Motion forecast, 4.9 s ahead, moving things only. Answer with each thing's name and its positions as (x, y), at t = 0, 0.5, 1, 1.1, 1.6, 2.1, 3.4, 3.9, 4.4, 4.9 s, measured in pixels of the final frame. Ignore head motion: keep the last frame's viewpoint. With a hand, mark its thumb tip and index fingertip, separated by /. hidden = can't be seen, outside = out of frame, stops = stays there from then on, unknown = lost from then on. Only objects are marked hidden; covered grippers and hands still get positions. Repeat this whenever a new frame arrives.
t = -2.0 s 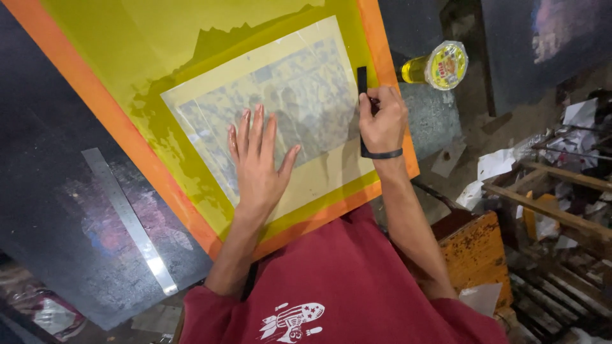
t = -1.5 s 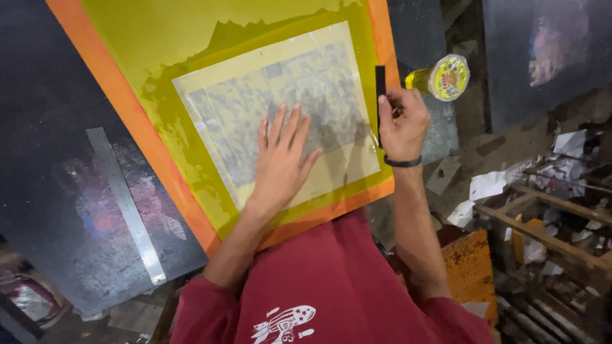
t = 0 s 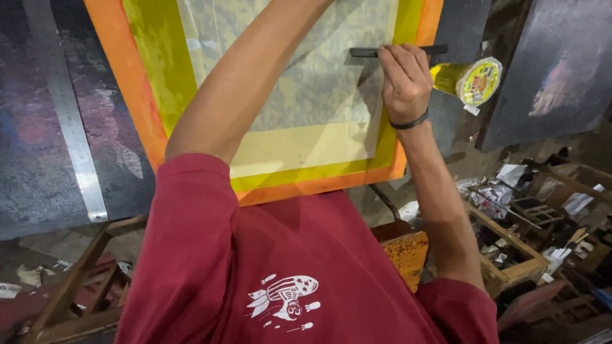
black plastic scraper strip: (398, 51) (393, 77) (381, 101) (381, 101) (392, 65) (399, 64) (393, 134) (390, 141) (392, 151) (387, 156)
right hand: (387, 60)/(380, 49) (389, 82)/(377, 74) (382, 99)/(382, 90) (380, 100)/(380, 92) (393, 61)/(393, 69) (403, 59)/(400, 69) (401, 123)/(402, 125) (399, 131)/(399, 131) (403, 142)/(402, 143) (397, 147)/(400, 148)

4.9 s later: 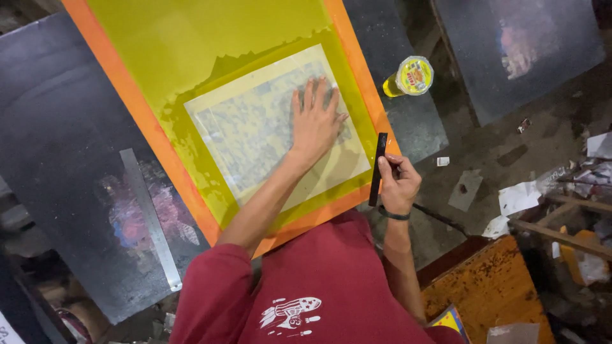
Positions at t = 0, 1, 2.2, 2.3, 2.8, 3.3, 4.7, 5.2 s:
black plastic scraper strip: (378, 169) (373, 167) (383, 175) (382, 173) (332, 169) (260, 170) (222, 139) (218, 127)
left hand: (348, 115)/(337, 91) (349, 108)/(336, 88) (341, 116)/(334, 102) (345, 136)/(336, 115) (278, 179)/(248, 153) (272, 222)/(250, 205) (259, 218)/(246, 205) (258, 217)/(244, 205)
right hand: (382, 158)/(386, 158) (377, 155)/(380, 155) (387, 164)/(393, 162) (386, 162)/(392, 161) (334, 159)/(340, 155) (256, 175)/(252, 174) (218, 138)/(218, 141) (214, 128)/(212, 129)

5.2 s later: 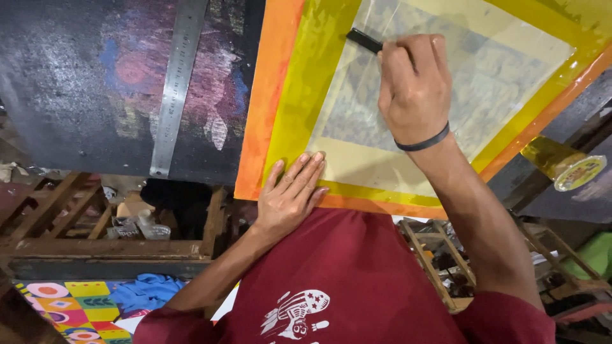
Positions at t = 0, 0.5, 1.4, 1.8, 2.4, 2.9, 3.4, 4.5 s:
black plastic scraper strip: (397, 55) (406, 32) hidden hidden hidden hidden (498, 107) (496, 150)
left hand: (326, 183)/(323, 160) (327, 183)/(324, 161) (326, 184)/(323, 162) (327, 185)/(324, 163) (329, 187)/(325, 166) (328, 188)/(323, 167) (330, 191)/(326, 167) (325, 199)/(323, 173)
right hand: (387, 47)/(388, 50) (398, 21)/(401, 29) outside (428, 3)/outside (463, 25)/(459, 20) (511, 50)/(505, 51) (540, 74)/(529, 89) (513, 137)/(505, 147)

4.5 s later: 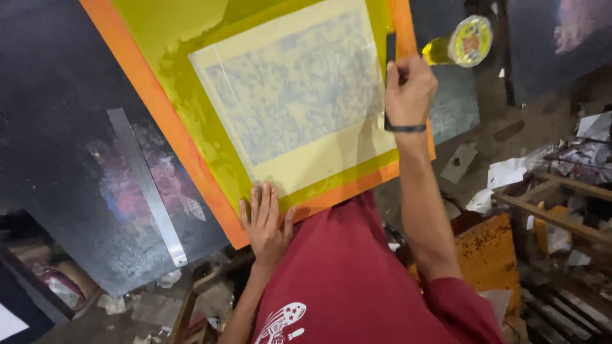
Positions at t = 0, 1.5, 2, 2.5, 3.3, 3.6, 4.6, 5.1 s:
black plastic scraper strip: (390, 81) (380, 150) (380, 149) (384, 148) (257, 55) (251, 48) (246, 61) (255, 76)
left hand: (294, 208)/(274, 189) (237, 94)/(180, 60) (229, 73)/(167, 44) (228, 62)/(159, 37) (209, 47)/(158, 25) (201, 45)/(156, 24) (207, 44)/(163, 28) unknown
right hand: (391, 64)/(394, 74) (385, 138)/(393, 142) (383, 136)/(392, 146) (388, 137)/(395, 143) (251, 53)/(249, 48) (249, 48)/(243, 45) (244, 69)/(239, 70) (243, 84)/(249, 86)

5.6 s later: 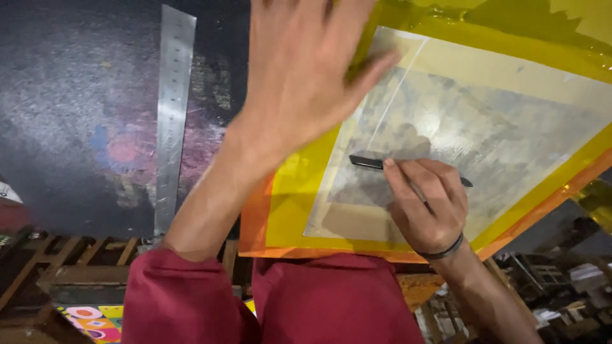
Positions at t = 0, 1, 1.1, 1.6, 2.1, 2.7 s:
black plastic scraper strip: (411, 171) (404, 163) (405, 158) (413, 131) (423, 113) (436, 99)
left hand: (393, 66)/outside (350, 217)/(351, 202) stops
right hand: (401, 171)/(388, 166) (391, 154)/(387, 153) (393, 149)/(388, 148) (404, 128)/(398, 123) (418, 107)/(411, 103) (433, 87)/(426, 85)

